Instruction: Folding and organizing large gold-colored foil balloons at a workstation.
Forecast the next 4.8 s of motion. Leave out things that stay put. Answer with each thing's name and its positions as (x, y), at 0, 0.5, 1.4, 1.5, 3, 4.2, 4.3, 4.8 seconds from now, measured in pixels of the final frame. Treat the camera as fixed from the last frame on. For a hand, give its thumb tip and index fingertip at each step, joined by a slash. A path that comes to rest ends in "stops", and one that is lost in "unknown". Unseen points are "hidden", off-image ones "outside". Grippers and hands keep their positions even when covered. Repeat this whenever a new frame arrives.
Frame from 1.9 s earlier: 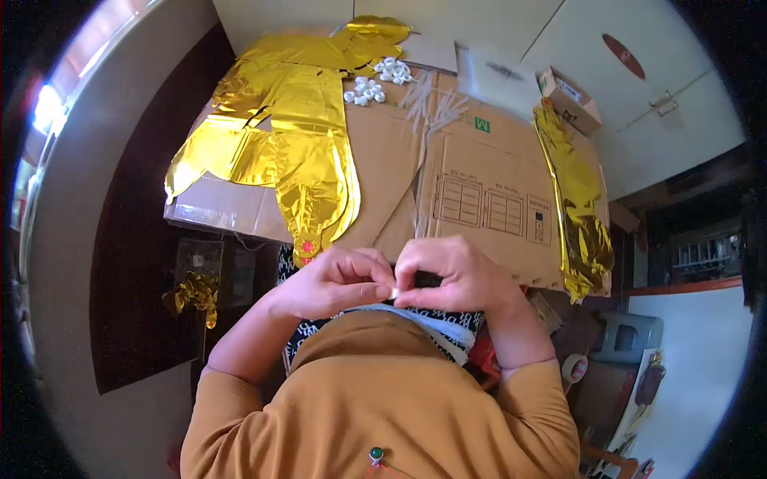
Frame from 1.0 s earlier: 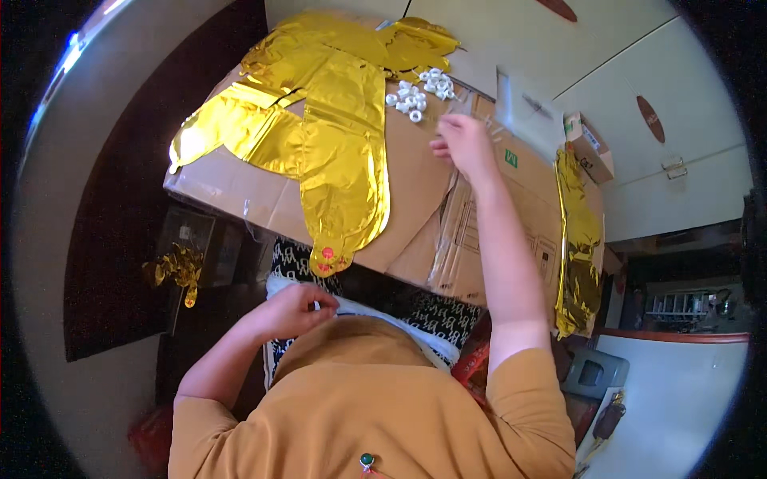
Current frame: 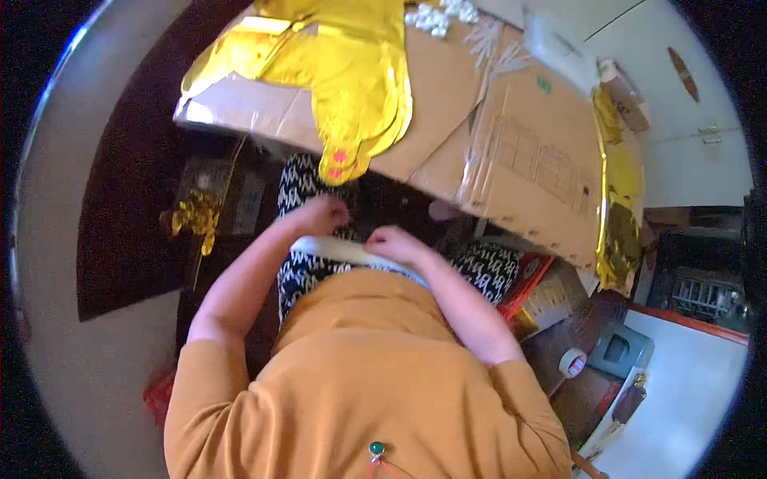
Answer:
white ribbon coil: hidden (356, 236) (353, 235) (353, 235) (340, 236) (382, 229) (380, 217) (421, 272)
left hand: (346, 221)/(345, 219) (341, 229)/(343, 229) (343, 231)/(343, 230) (343, 232)/(344, 230) (325, 230)/(325, 228) (370, 212)/(374, 205) (355, 228)/(353, 223) (392, 269)/(410, 269)
right hand: (367, 249)/(369, 247) (371, 236)/(372, 237) (359, 238)/(360, 239) (359, 237)/(360, 238) (350, 241)/(352, 239) (389, 240)/(373, 239) (411, 233)/(401, 242) (442, 222)/(448, 219)

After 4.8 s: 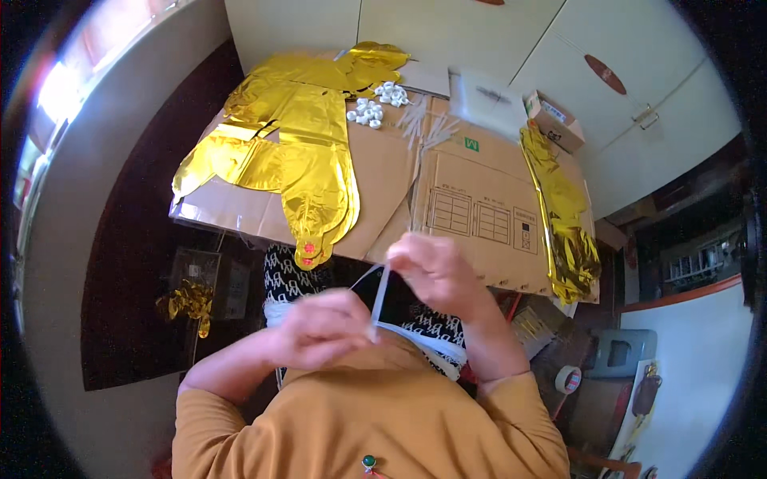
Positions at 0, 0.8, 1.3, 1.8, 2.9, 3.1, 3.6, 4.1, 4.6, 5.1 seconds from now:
white ribbon coil: (375, 323) (391, 309) (364, 228) (398, 293) (380, 248) (400, 278) (414, 275) (409, 265) (406, 256) (390, 228)
left hand: (355, 324)/(365, 321) (364, 317)/(377, 311) (354, 244)/(367, 239) (370, 286)/(389, 277) (378, 268)/(388, 262) (381, 272)/(392, 268) (392, 263)/(402, 263) (394, 269)/(405, 267) (390, 264)/(405, 258) (377, 241)/(391, 238)
right hand: (385, 286)/(390, 283) (387, 282)/(390, 279) (424, 254)/(427, 253) (383, 249)/(386, 257) (393, 256)/(393, 257) (398, 256)/(399, 260) (404, 237)/(408, 243) (404, 227)/(407, 234) (408, 231)/(409, 234) (401, 236)/(405, 241)

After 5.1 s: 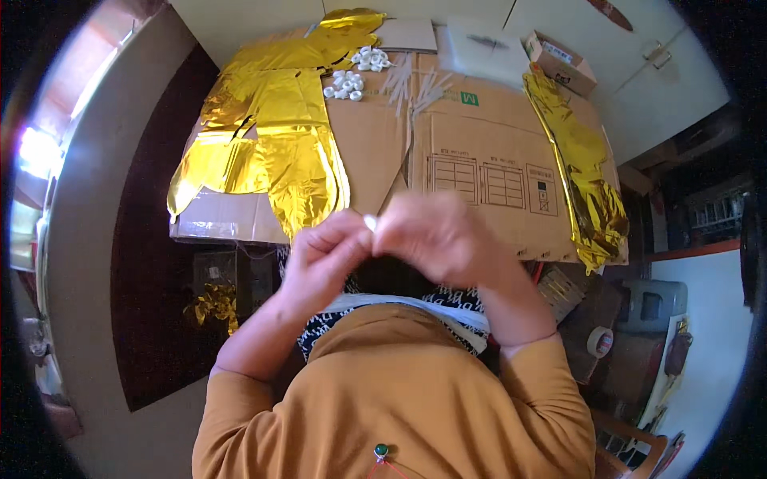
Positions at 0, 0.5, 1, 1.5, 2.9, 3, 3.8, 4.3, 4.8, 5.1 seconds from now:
white ribbon coil: (370, 223) (359, 219) (372, 216) (388, 233) (389, 280) (393, 293) hidden hidden (334, 199) (369, 98)
left hand: (360, 238)/(376, 232) (361, 227)/(377, 219) (369, 231)/(381, 221) (380, 243)/(392, 234) (383, 303)/(395, 291) (385, 307)/(397, 305) (372, 298)/(378, 293) (345, 274)/(351, 263) (321, 206)/(336, 198) (309, 221)/(322, 203)
right hand: (382, 232)/(388, 236) (378, 235)/(385, 236) (377, 223)/(385, 220) (396, 200)/(402, 202) (397, 292)/(400, 273) (402, 305)/(404, 287) (381, 298)/(382, 280) (356, 274)/(359, 254) (349, 191)/(355, 184) (370, 95)/(376, 97)

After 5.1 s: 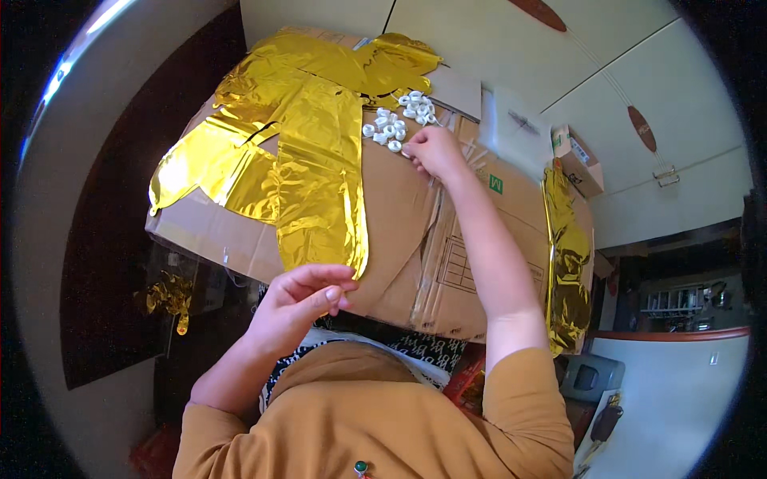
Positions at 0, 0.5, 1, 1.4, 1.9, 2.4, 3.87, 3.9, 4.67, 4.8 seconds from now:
gold foil letter A balloon: (288, 151) (288, 151) (288, 151) (288, 151) (284, 155) (286, 152) (123, 124) (178, 135) (486, 240) (489, 248)
left hand: (333, 289)/(347, 270) (328, 310)/(337, 295) (352, 319)/(361, 307) (316, 264)/(306, 251) (312, 232)/(305, 231) (305, 194)/(302, 211) (122, 157)/(126, 141) (182, 187)/(182, 173) (400, 257)/(413, 237) (396, 276)/(401, 258)
right hand: (406, 147)/(411, 150) (464, 160)/(464, 162) (454, 138)/(456, 131) (369, 238)/(369, 231) (353, 243)/(354, 229) (310, 223)/(308, 206) (301, 143)/(317, 116) (311, 143)/(323, 123) (516, 239)/(527, 240) (521, 234)/(536, 232)

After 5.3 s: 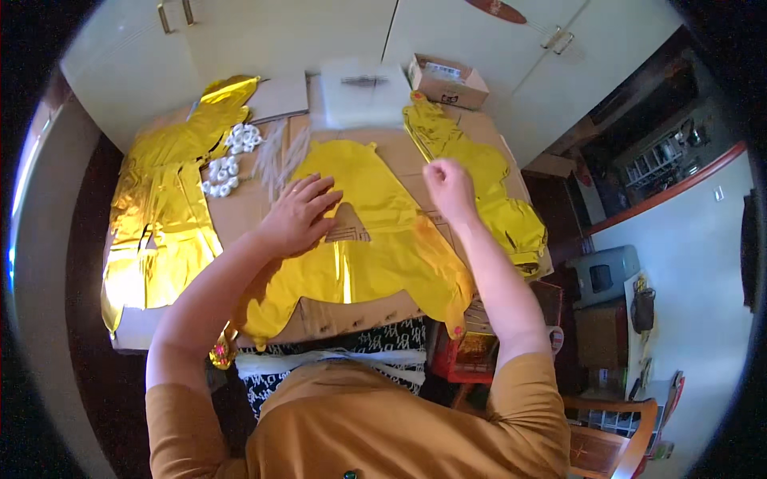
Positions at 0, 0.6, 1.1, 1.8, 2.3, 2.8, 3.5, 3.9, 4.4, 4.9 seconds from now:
gold foil letter A balloon: (357, 234) (281, 254) stops
gold foil scalloped balloon: (485, 180) (449, 175) (521, 168) (671, 317) (492, 138) (409, 69) (360, 206) (369, 218) (360, 223) (360, 223)
left hand: (330, 219)/(338, 191) (377, 159)/(378, 147) (442, 164)/(432, 139) (480, 236)/(482, 199) (530, 223)/(509, 153) (382, 133)/(384, 116) (327, 287)/(327, 279) (249, 221)/(247, 218) (230, 132)/(227, 132) (224, 110)/(219, 118)
right hand: (427, 167)/(431, 168) (436, 127)/(441, 130) (550, 144)/(544, 137) (695, 351)/(696, 339) (512, 107)/(508, 103) outside (365, 121)/(369, 120) (361, 135)/(373, 129) (353, 110)/(366, 91) (250, 108)/(252, 107)

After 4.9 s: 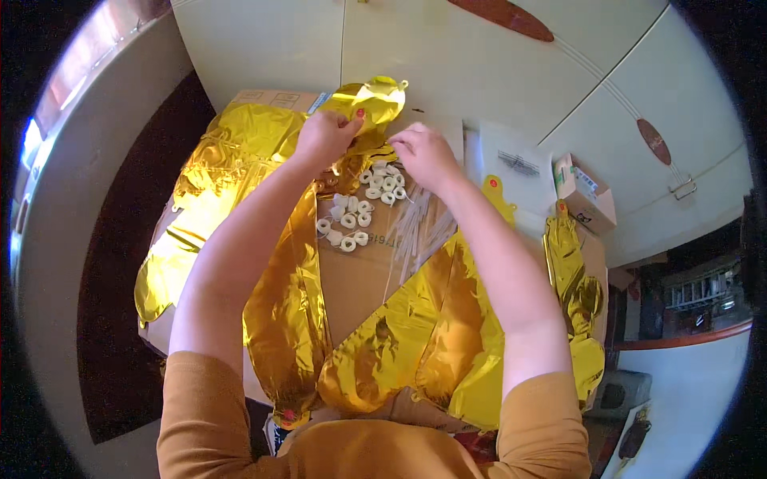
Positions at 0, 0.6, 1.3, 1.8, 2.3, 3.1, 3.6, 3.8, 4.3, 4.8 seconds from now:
gold foil shaped balloon: (363, 114) (363, 115) (359, 119) (360, 119) (346, 118) (647, 234) (498, 319) (492, 323) (480, 333) (481, 340)
left hand: (359, 127)/(348, 132) (364, 132)/(351, 132) (348, 138)/(354, 127) (352, 120)/(344, 105) (327, 99)/(320, 73) (513, 224)/(512, 200) (469, 266)/(484, 263) (442, 270)/(459, 266) (456, 294)/(469, 272) (452, 305)/(456, 272)
right hand: (396, 145)/(397, 143) (385, 145)/(387, 143) (375, 125)/(381, 131) (367, 119)/(368, 125) (372, 81)/(375, 84) unknown

